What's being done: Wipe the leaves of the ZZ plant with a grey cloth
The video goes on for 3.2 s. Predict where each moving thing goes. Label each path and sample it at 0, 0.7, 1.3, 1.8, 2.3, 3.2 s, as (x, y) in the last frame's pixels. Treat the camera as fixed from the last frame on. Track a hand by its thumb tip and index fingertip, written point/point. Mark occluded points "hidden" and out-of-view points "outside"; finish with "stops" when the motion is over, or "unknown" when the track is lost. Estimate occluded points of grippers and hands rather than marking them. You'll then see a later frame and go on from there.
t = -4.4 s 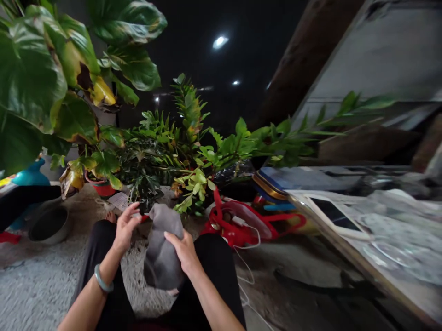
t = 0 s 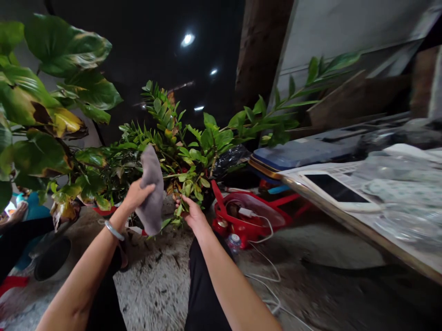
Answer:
grey cloth: (151, 191) (147, 234) (144, 238) (144, 243) (126, 226) (96, 199)
left hand: (155, 188)/(152, 189) (159, 215)/(156, 216) (158, 221)/(156, 219) (159, 225)/(155, 223) unknown
right hand: (180, 196)/(181, 197) (174, 197)/(177, 200) (173, 198)/(176, 200) (169, 195)/(172, 197) (168, 196)/(173, 198) (169, 199)/(176, 201)

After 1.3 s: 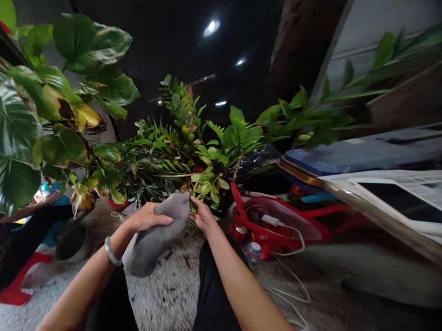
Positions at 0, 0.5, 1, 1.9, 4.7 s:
grey cloth: (157, 234) (157, 238) (140, 220) (112, 191) (139, 245)
right hand: (187, 197)/(190, 200) (184, 193)/(187, 196) (183, 195)/(188, 197) (184, 198)/(191, 200) (180, 206)/(183, 206)

